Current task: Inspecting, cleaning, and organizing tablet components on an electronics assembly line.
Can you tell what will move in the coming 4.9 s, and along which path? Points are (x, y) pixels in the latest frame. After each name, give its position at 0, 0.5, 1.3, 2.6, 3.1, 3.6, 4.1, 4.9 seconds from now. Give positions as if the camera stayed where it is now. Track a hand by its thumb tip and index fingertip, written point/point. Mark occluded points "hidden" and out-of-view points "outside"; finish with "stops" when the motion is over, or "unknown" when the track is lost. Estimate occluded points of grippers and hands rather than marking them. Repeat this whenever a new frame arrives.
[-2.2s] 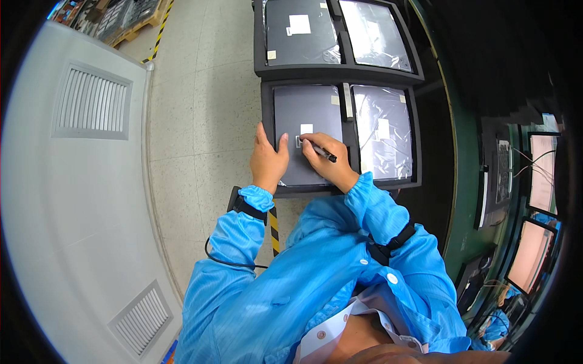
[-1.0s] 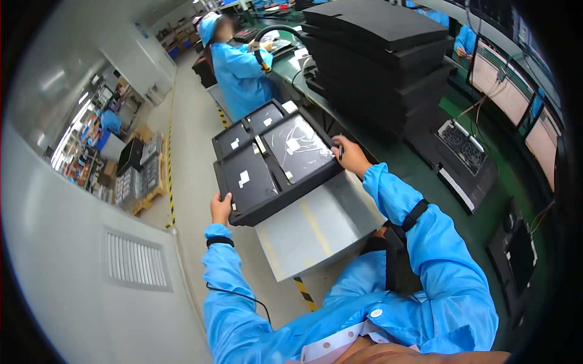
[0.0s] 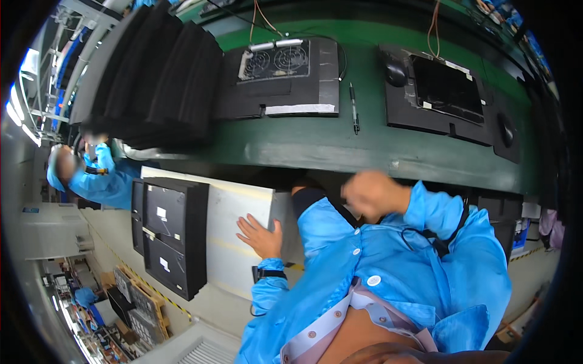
dark gray foam sheet: (102, 73) (102, 73) (102, 73) (106, 205) (166, 244) (149, 246) stops
black foam tray with two dark tablets: hidden hidden hidden (113, 77) (113, 77) (93, 73) (88, 119) (186, 159)
left hand: (272, 221)/(248, 215) (265, 233)/(242, 224) (223, 204)/(217, 201) (134, 251)/(141, 241) (180, 256)/(169, 267) (92, 111)/(103, 107) (102, 185)/(109, 168) (124, 253)/(155, 243)
right hand: (357, 190)/(352, 181) (341, 236)/(338, 235) (338, 205)/(335, 203) (139, 174)/(126, 143) (174, 28)/(195, 20) (119, 15)/(132, 16) (139, 81)/(151, 82) (265, 103)/(251, 86)

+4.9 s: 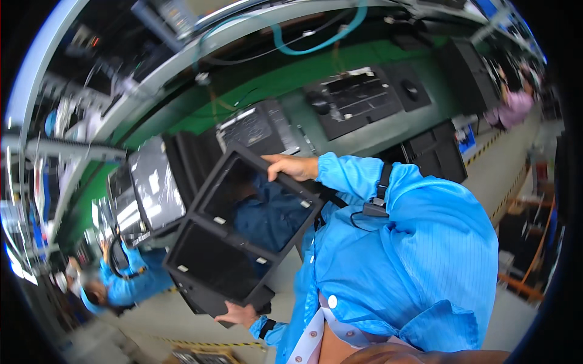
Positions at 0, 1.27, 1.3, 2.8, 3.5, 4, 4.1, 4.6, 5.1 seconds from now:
black foam tray with two dark tablets: (243, 226) (408, 177) (409, 177) (437, 171) stops
black two-slot foam tray: hidden (437, 171) (439, 172) (420, 158) (271, 153) (273, 160) stops
film-wrapped gray tablet with white label: (157, 182) (157, 182) (157, 182) (157, 182) (157, 182) (151, 191) (154, 185) (303, 122) (291, 139)
film-wrapped black-screen tablet: (126, 205) (126, 205) (126, 205) (126, 205) (126, 205) (134, 201) (136, 198) (131, 223) (251, 178)
left hand: (212, 314)/(224, 294) (369, 189)/(367, 184) (369, 189)/(367, 184) (366, 172)/(373, 183) (254, 193)/(238, 191) (137, 209)/(123, 218) (139, 206)/(125, 216) (129, 254)/(125, 252) (248, 197)/(244, 197)
right hand: (270, 178)/(251, 168) (442, 190)/(444, 184) (444, 191)/(446, 185) (430, 175)/(434, 167) (278, 174)/(277, 159) (175, 172)/(187, 168) (182, 164)/(188, 163) (326, 104)/(323, 107) (311, 129)/(311, 128)

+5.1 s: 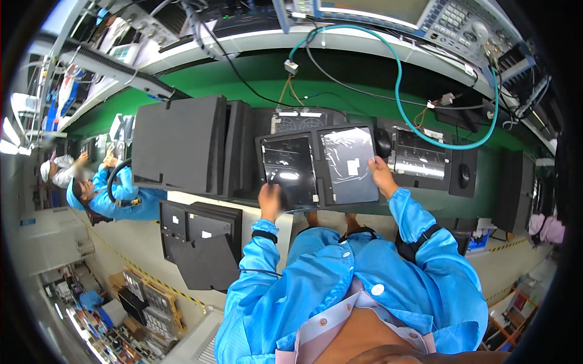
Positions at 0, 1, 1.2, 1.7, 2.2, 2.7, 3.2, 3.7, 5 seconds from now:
black two-slot foam tray: (318, 168) (389, 221) (432, 260) (446, 261) (441, 259) (452, 269) hidden hidden hidden
film-wrapped gray tablet with white label: (350, 166) (430, 232) (459, 269) (465, 266) (461, 261) (459, 275) hidden hidden hidden
film-wrapped black-screen tablet: (290, 171) (344, 212) (400, 253) (419, 256) (419, 256) hidden hidden hidden hidden
dark gray foam sheet: (175, 144) (175, 144) (175, 144) (175, 144) (175, 144) (175, 144) (171, 142) (187, 254) (197, 261)
black foam tray with two dark tablets: hidden hidden hidden hidden hidden hidden hidden (194, 135) (256, 197)
left hand: (276, 185)/(273, 182) (313, 214)/(306, 208) (375, 258)/(374, 243) (410, 261)/(406, 254) (401, 263)/(397, 252) (240, 204)/(237, 198) (179, 144)/(183, 145) (197, 279)/(198, 273) (172, 248)/(191, 226)
right hand: (368, 161)/(368, 158) (413, 230)/(414, 228) (444, 268)/(445, 268) (450, 267)/(451, 268) (456, 257)/(459, 258) (351, 209)/(348, 201) (227, 112)/(251, 93) (244, 123)/(261, 106) (336, 180)/(327, 161)

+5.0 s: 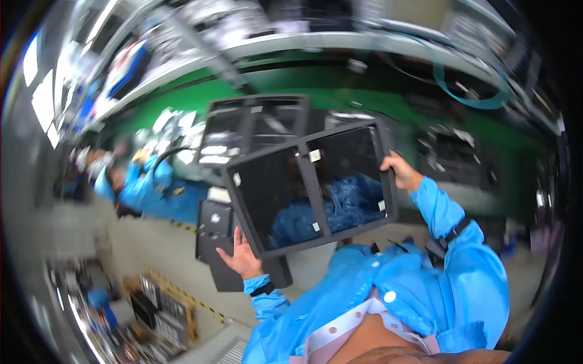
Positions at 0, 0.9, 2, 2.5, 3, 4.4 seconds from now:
black foam tray with two dark tablets: (312, 187) (482, 251) (487, 247) hidden hidden hidden
black foam tray with two dark tablets: (252, 127) (252, 127) (252, 127) (252, 127) (241, 142) (484, 247)
left hand: (217, 247)/(238, 226) (445, 261)/(440, 257) (411, 230)/(408, 226) (239, 172)/(240, 175) (245, 168)/(247, 167) (432, 229)/(434, 235)
right hand: (382, 166)/(371, 152) (502, 243)/(496, 246) (458, 211)/(455, 208) (321, 145)/(321, 145) (290, 130)/(294, 135) (499, 264)/(496, 259)

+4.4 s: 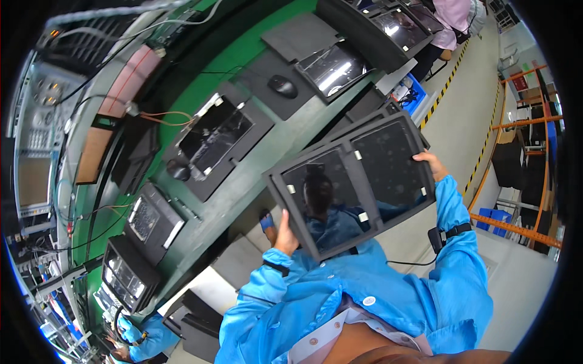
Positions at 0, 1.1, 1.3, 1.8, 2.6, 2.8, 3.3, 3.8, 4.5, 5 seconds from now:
black foam tray with two dark tablets: (353, 185) (387, 176) (376, 173) (264, 240) (218, 263) (229, 252) (302, 209) (299, 211) (351, 168) (397, 135)
black two-slot foam tray: hidden (374, 138) (374, 138) (374, 138) (374, 138) (374, 138) (387, 156) (389, 151) (469, 110) (467, 170)
film-wrapped gray tablet with white label: hidden (355, 159) (355, 159) (355, 159) (355, 159) (355, 159) (361, 169) (365, 168) (453, 101) (453, 160)
left hand: (283, 209)/(297, 206) (344, 221)/(337, 217) (330, 213)/(325, 212) (256, 262)/(255, 256) (223, 295)/(225, 288) (217, 293)/(220, 286) (241, 265)/(244, 258) (239, 274)/(242, 266) (272, 230)/(274, 226) (349, 184)/(347, 180)
right hand: (416, 156)/(409, 150) (424, 156)/(422, 160) (411, 143)/(411, 145) (337, 145)/(335, 154) (304, 173)/(311, 167) (359, 162)/(374, 152) (364, 163)/(377, 158) (370, 147)/(373, 142) (474, 103)/(475, 104) (477, 164)/(479, 169)

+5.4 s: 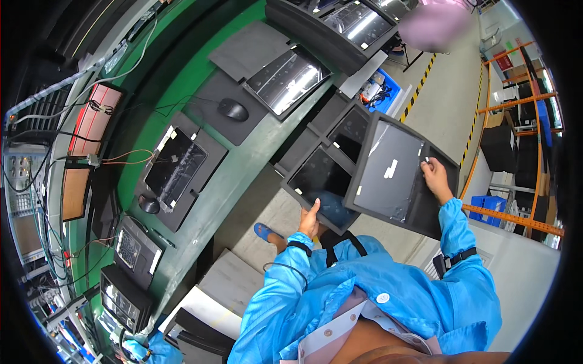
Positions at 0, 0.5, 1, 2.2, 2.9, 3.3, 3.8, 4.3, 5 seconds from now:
black foam tray with two dark tablets: (335, 167) (356, 139) stops
black two-slot foam tray: (410, 177) (396, 184) (346, 184) (346, 188) (344, 3) (336, 5) stops
film-wrapped gray tablet with white label: (390, 171) (373, 182) (326, 196) (282, 223) (242, 269) (250, 261) (259, 258) (225, 270) (149, 253)
left hand: (317, 200)/(315, 196) (320, 195)/(318, 195) (310, 207)/(311, 204) (263, 230)/(269, 225) (232, 283)/(235, 272) (243, 276)/(245, 266) (253, 272)/(252, 264) (229, 274)/(229, 267) (153, 266)/(170, 265)
right hand: (422, 163)/(424, 164) (410, 169)/(413, 170) (344, 170)/(350, 161) (349, 208)/(357, 202) (318, 25)/(329, 11) (329, 32)/(325, 18) (311, 71)/(310, 62) (246, 207)/(245, 202) (222, 130)/(209, 121)

